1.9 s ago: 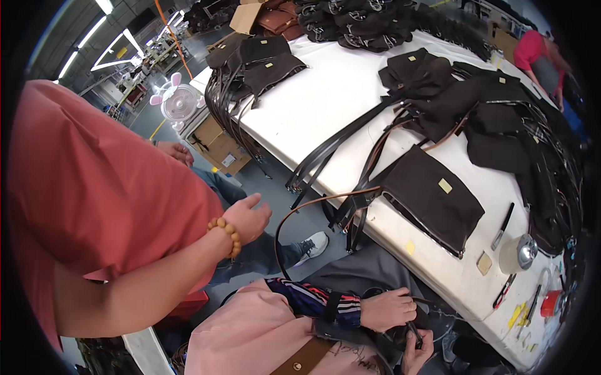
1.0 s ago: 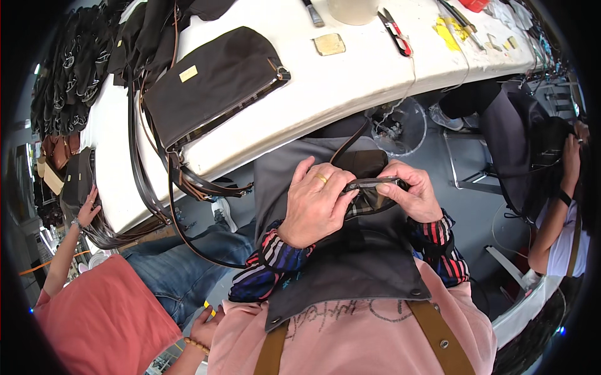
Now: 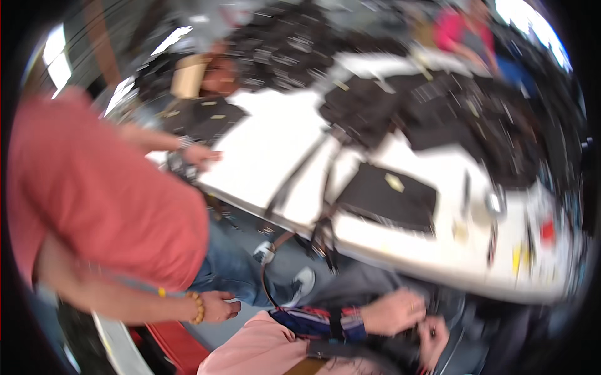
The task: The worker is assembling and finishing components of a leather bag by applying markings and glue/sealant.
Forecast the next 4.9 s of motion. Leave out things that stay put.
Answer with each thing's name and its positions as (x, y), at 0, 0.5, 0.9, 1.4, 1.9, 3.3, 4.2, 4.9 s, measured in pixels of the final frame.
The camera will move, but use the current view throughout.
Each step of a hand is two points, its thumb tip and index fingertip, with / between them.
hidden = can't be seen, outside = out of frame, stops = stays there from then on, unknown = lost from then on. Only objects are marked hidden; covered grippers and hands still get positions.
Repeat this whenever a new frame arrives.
dark brown zippered bag with strap: (406, 342) (417, 329) (421, 310) (418, 319) (413, 315) (402, 317) (378, 288) (387, 292)
black-handled brush: (467, 195) (467, 195) (467, 195) (467, 195) (467, 195) (467, 195) (452, 170) (444, 345)
left hand: (413, 321)/(419, 312) (416, 323)/(418, 316) (412, 314)/(417, 308) (412, 321)/(418, 317) (405, 305)/(407, 298) (405, 298)/(409, 296) (404, 313)/(402, 314) (416, 318)/(413, 323)
right hand: (421, 326)/(423, 326) (429, 324)/(431, 320) (422, 318)/(427, 315) (421, 329)/(424, 325) (440, 315)/(440, 309) (423, 317)/(424, 316) (443, 186)/(445, 184) (432, 328)/(434, 327)

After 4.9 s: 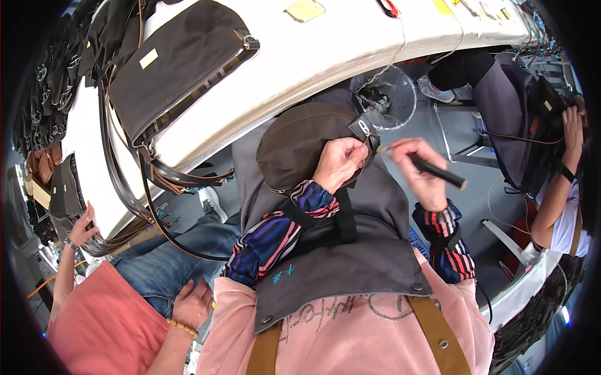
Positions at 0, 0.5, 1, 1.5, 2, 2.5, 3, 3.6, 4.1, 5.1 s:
black-handled brush: (427, 167) (422, 139) (419, 146) (422, 159) (403, 169) (407, 166) (413, 163) hidden outside (406, 172)
left hand: (367, 147)/(368, 155) (364, 143)/(366, 151) (364, 145)/(365, 153) (363, 146)/(365, 152) (363, 145)/(364, 153) (362, 147)/(362, 154) (364, 142)/(364, 150) (362, 146)/(363, 154) (354, 141)/(356, 149) (365, 148)/(366, 154)
right hand: (393, 155)/(395, 151) (400, 128)/(401, 129) (397, 132)/(397, 134) (394, 142)/(396, 143) (377, 155)/(381, 150) (379, 156)/(383, 158) (381, 157)/(383, 156) outside outside (376, 156)/(377, 160)

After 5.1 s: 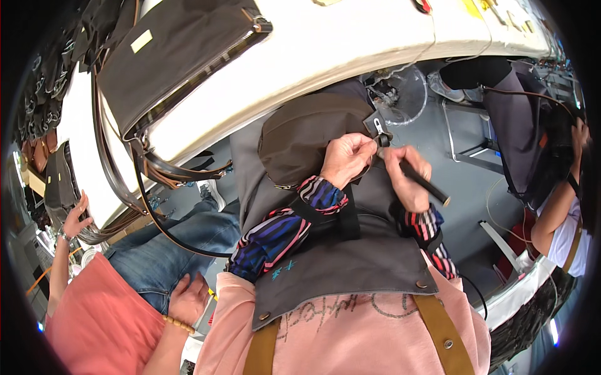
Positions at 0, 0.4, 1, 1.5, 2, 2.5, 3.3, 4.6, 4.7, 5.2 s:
dark brown zippered bag with strap: (308, 136) (300, 136) (275, 190) (291, 184) (307, 168) (275, 197) (283, 181) (560, 80) hidden (198, 59)
black-handled brush: (418, 178) (426, 187) (346, 189) (362, 207) (419, 178) outside outside stops
left hand: (375, 146)/(375, 152) (364, 137)/(365, 145) (249, 199)/(234, 186) (297, 215)/(292, 215) (327, 196)/(325, 208) (247, 179)/(256, 190) (253, 221)/(230, 198) (391, 145)/(369, 83) (377, 131)/(359, 82) (160, 128)/(124, 121)
right hand: (387, 156)/(387, 161) (395, 166)/(394, 168) (302, 177)/(306, 168) (319, 198)/(328, 190) (365, 166)/(365, 177) (319, 11)/outside (327, 157)/(333, 147) unknown

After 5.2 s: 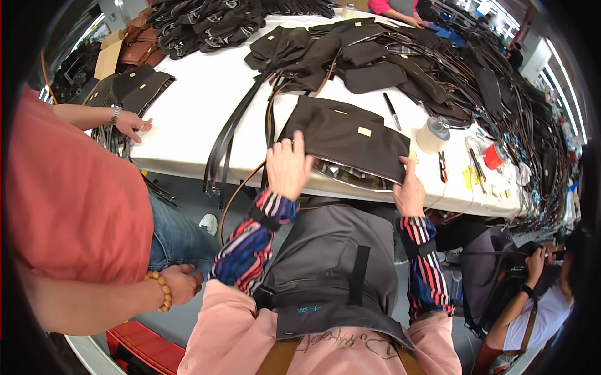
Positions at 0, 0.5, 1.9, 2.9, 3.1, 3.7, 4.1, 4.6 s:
dark brown zippered bag with strap: (355, 145) (364, 144) (336, 164) (323, 110) (332, 129) (341, 145) stops
left hand: (307, 154)/(300, 130) (344, 148)/(341, 135) (265, 184)/(274, 170) (148, 177)/(170, 183) (270, 115)/(296, 133) (341, 141)/(343, 136) (340, 144)/(345, 139) (326, 149)/(340, 145)
right hand: (405, 180)/(406, 154) (402, 183)/(411, 157) (348, 196)/(352, 184) (350, 167)/(364, 147) (344, 179)/(360, 162) (380, 158)/(381, 153) (369, 158)/(375, 147) (366, 156)/(369, 153)

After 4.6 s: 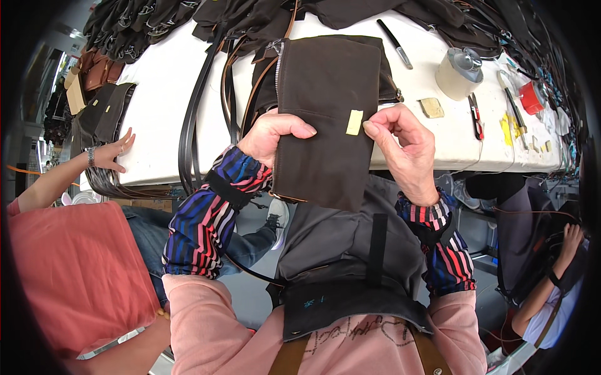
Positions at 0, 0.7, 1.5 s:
dark brown zippered bag with strap: (326, 124) (331, 148) (328, 153)
left hand: (304, 131)/(326, 117) (303, 157)/(329, 135) (295, 159)/(319, 139)
right hand: (367, 129)/(370, 122) (406, 164)/(409, 155) (428, 179)/(415, 204)

